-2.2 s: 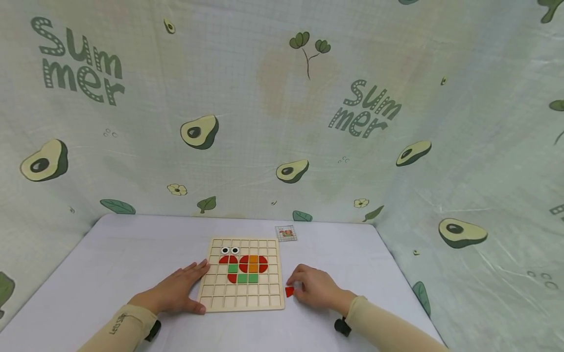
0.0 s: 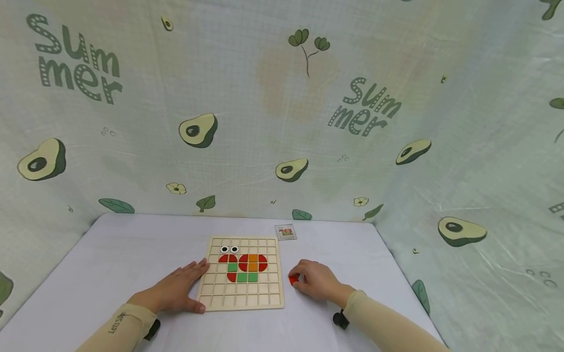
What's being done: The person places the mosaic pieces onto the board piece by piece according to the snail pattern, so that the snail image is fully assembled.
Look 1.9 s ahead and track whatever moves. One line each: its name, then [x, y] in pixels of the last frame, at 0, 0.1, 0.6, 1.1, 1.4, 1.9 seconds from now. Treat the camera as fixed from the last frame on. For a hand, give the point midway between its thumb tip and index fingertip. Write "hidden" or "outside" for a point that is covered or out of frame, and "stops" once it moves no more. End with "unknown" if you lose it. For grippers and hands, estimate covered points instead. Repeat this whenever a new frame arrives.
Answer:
red mosaic piece: [293, 279] [293, 278] [283, 270] [266, 275] stops
right hand: [292, 285] [292, 284] [282, 277] [265, 280] stops

